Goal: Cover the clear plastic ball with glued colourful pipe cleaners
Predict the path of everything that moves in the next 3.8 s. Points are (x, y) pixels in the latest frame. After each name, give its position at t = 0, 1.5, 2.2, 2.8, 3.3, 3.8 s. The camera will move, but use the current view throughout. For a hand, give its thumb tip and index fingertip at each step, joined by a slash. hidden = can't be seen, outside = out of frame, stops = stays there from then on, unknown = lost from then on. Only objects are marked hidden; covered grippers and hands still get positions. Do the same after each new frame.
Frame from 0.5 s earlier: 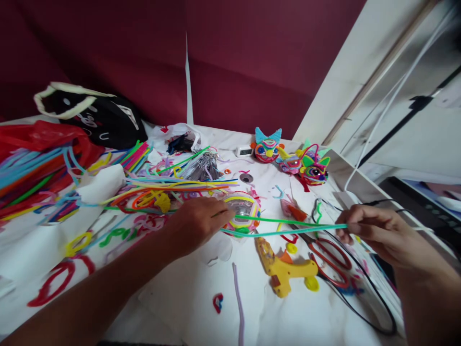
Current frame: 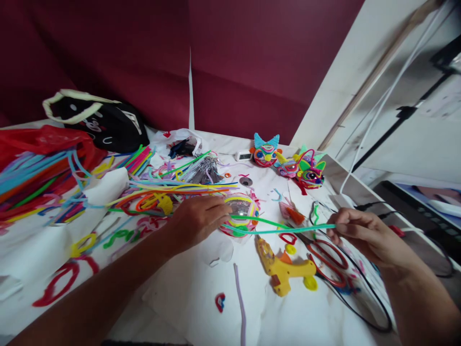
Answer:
teal pipe cleaner: (279, 232) (264, 217) (269, 211) (256, 208) (256, 200) (271, 206)
green pipe cleaner: (270, 223) (256, 222) (262, 221) (227, 210) (189, 180) (192, 176)
left hand: (227, 215)/(231, 212) (209, 207)/(203, 215) (212, 209)/(201, 222) (175, 180)/(180, 183) (140, 163)/(146, 172) (139, 171)/(150, 175)
right hand: (335, 227)/(339, 235) (331, 218)/(334, 219) (317, 228)/(321, 235) (333, 227)/(334, 233) (332, 225)/(332, 229) (336, 223)/(334, 229)

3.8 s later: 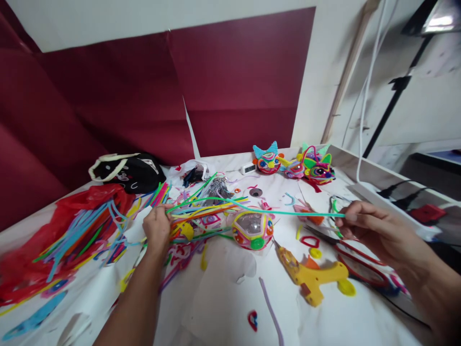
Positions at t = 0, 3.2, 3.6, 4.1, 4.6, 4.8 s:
teal pipe cleaner: (281, 212) (375, 198) (254, 214) (246, 225) (251, 233) (251, 233)
green pipe cleaner: (205, 200) (209, 211) stops
left hand: (162, 206)/(171, 208) (200, 181)/(201, 192) (231, 216)/(232, 193) (247, 246)/(246, 213) (249, 246)/(250, 217) (249, 242)/(250, 219)
right hand: (347, 216)/(350, 223) (400, 117)/(425, 109) (282, 213)/(268, 216) (272, 227)/(264, 227) (263, 240)/(257, 240) (262, 242)/(258, 243)

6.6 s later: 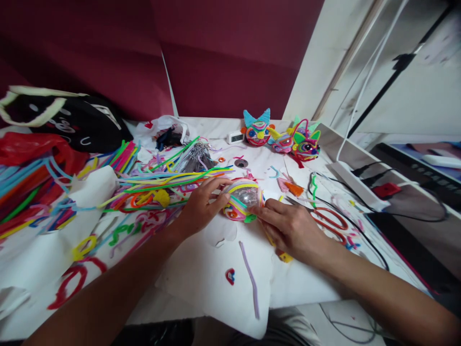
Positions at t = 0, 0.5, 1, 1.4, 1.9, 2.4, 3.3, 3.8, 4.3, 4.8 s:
right hand: (264, 219)/(250, 216) (266, 217)/(252, 216) (266, 216)/(252, 214) (260, 212)/(253, 214) (261, 212)/(257, 213) (262, 201)/(256, 211) (263, 205)/(260, 204) (263, 209)/(264, 207) stops

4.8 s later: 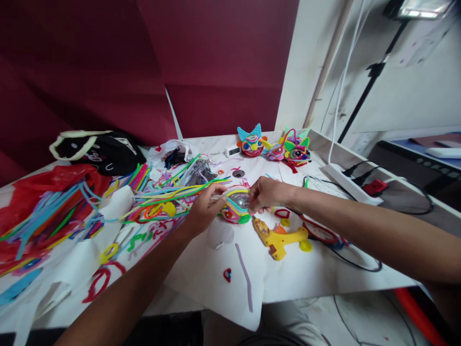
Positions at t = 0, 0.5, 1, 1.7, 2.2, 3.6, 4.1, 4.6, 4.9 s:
clear plastic ball decorated with pipe cleaners: (236, 205) (238, 203) (236, 201) (236, 200) (228, 196) (235, 206) stops
teal pipe cleaner: (237, 208) (253, 182) (286, 203) (311, 208) stops
yellow hot glue gun: (277, 239) (277, 239) (277, 239) (274, 243) (288, 230) (255, 235) stops
left hand: (227, 198)/(226, 192) (233, 210)/(228, 193) (238, 219)/(226, 192) (243, 221)/(228, 186) (239, 214)/(217, 181) (239, 224)/(227, 192) stops
right hand: (252, 213)/(253, 210) (268, 200)/(276, 197) (297, 222)/(287, 218) (284, 244)/(274, 234) (303, 238)/(285, 222) (259, 247)/(253, 231) (259, 244)/(254, 232) (261, 245)/(255, 234) (261, 242)/(255, 236)

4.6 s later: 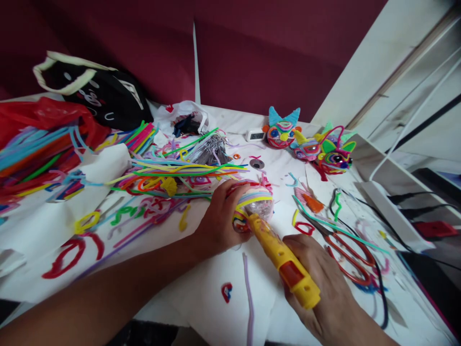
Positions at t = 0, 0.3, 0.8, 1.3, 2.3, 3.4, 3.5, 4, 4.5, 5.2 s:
yellow hot glue gun: (283, 261) (283, 261) (284, 262) (285, 263) (284, 262) (290, 267) stops
left hand: (251, 226)/(251, 186) (252, 227)/(250, 186) (251, 226)/(250, 186) (252, 226)/(250, 185) (251, 227)/(250, 187) (252, 227)/(247, 184) (252, 226)/(247, 184) (252, 225)/(246, 182) (251, 225)/(246, 181) (252, 223)/(243, 180)
right hand: (286, 275)/(280, 257) (287, 271)/(280, 259) (288, 269)/(282, 260) (290, 272)/(282, 265) (288, 274)/(281, 271) (296, 279)/(289, 274) (297, 279)/(289, 276) (296, 277)/(289, 272) (296, 279)/(290, 276) (296, 278)/(290, 271)

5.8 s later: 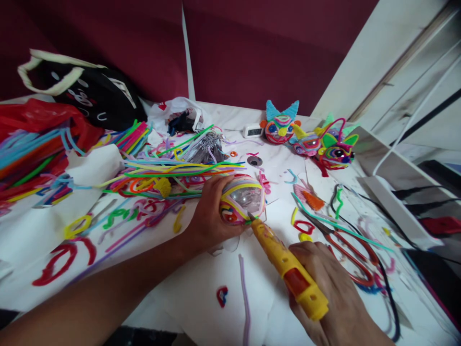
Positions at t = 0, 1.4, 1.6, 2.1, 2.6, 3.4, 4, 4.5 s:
clear plastic ball decorated with pipe cleaners: (242, 200) (233, 192) (234, 191) (237, 196) (240, 201) stops
teal pipe cleaner: (341, 228) (341, 228) (341, 228) (350, 225) (300, 204) (240, 211) (235, 205) (235, 207)
yellow hot glue gun: (289, 268) (280, 252) (275, 254) (271, 260) stops
left hand: (249, 223)/(237, 179) (242, 213)/(225, 173) (242, 212)/(225, 172) (241, 215)/(230, 175) (239, 217)/(236, 179) (230, 209)/(235, 180) (227, 205)/(234, 180) (227, 200)/(234, 182)
right hand: (294, 281)/(286, 272) (290, 268)/(285, 247) (292, 262)/(284, 241) (305, 208)/(304, 209) (303, 216)/(302, 219) (258, 230)/(249, 223) (254, 233)/(242, 214) (252, 232)/(242, 217)

